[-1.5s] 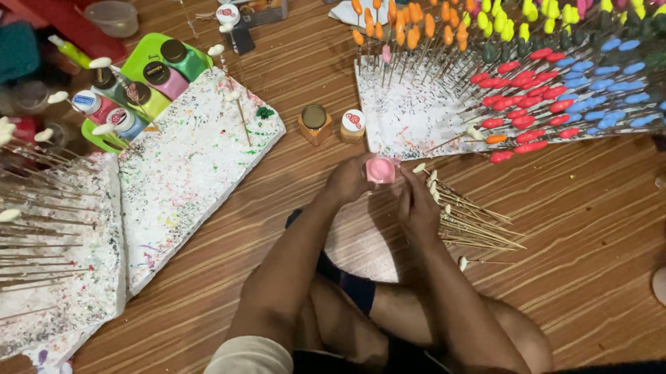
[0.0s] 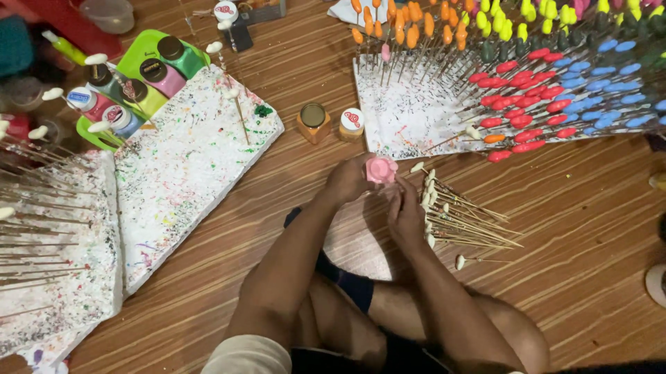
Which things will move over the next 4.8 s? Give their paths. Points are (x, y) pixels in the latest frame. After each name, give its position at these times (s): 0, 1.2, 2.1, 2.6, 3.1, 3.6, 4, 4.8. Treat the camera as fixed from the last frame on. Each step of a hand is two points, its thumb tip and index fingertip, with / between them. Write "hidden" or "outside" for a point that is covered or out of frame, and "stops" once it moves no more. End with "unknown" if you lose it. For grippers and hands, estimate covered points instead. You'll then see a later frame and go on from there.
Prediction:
pink-tipped stick: (389, 176) (387, 148) (369, 125) (375, 124) (364, 124) (362, 121) (363, 121) (368, 123)
white-tipped skewer with yellow band: (451, 140) (447, 135) (459, 190) (448, 183) (433, 164) (439, 167) (445, 176) (440, 175)
left hand: (375, 187)/(377, 159) (382, 166)/(389, 163) (364, 142)/(373, 139) (367, 142)/(378, 138) (359, 142)/(368, 136) stops
right hand: (397, 195)/(395, 175) (433, 144)/(430, 146) (415, 181)/(411, 177) (410, 176)/(406, 171) (406, 152)/(406, 148) (416, 155)/(413, 155) (421, 160)/(420, 158) (414, 157)/(407, 160)

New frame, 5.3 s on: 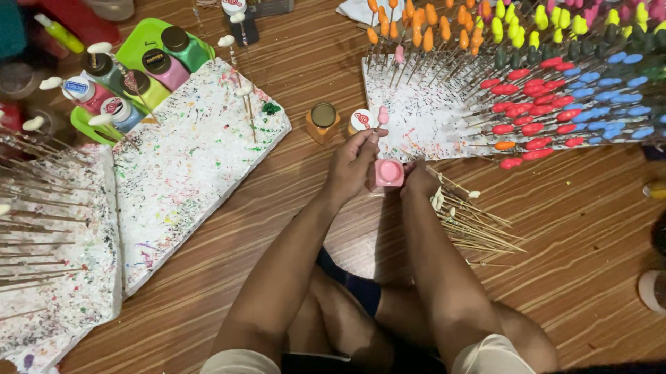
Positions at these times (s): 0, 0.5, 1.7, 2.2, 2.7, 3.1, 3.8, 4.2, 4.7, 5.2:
pink-tipped stick: (382, 121) (385, 122) (397, 135) (418, 169) (420, 173) (421, 174) (403, 156) (402, 152) (403, 157) (416, 171)
white-tipped skewer with yellow band: (448, 180) (469, 196) (471, 175) (520, 185) (525, 190) (525, 190) (476, 187) (448, 187) (477, 180) (503, 182)
left hand: (376, 140)/(386, 135) (374, 139)/(387, 136) (383, 149)/(395, 147) (405, 176)/(414, 178) (406, 182)/(408, 191) (407, 182)/(405, 193) (392, 167)/(401, 163) (390, 163)/(398, 164) (389, 169)/(396, 171) (406, 179)/(413, 186)
right hand: (424, 160)/(415, 164) (431, 182)/(426, 178) (439, 170)/(433, 167) (487, 176)/(479, 170) (477, 177)/(470, 172) (474, 177)/(468, 172) (432, 175)/(428, 174) (410, 182)/(408, 178) (436, 170)/(431, 166) (475, 176)/(467, 171)

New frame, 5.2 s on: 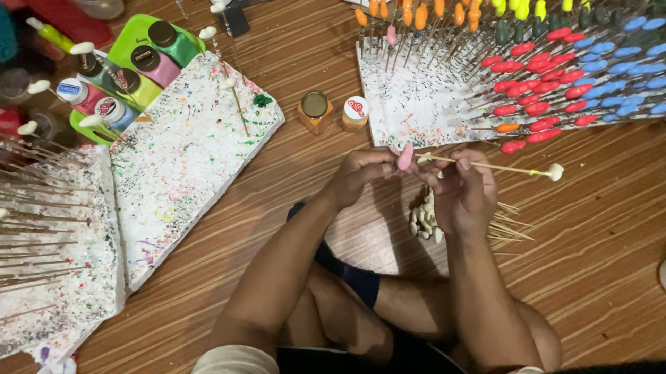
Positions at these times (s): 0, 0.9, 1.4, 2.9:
pink-tipped stick: (404, 159) (406, 160) (369, 112) (371, 51)
white-tipped skewer with yellow band: (493, 167) (497, 168) (467, 132) (451, 112)
left hand: (393, 167)/(402, 174) (391, 168)/(400, 173) (365, 139)/(373, 127) (372, 68)/(370, 61)
right hand: (467, 161)/(458, 156) (465, 156)/(459, 149) (436, 137)/(438, 142) (435, 158)/(439, 150)

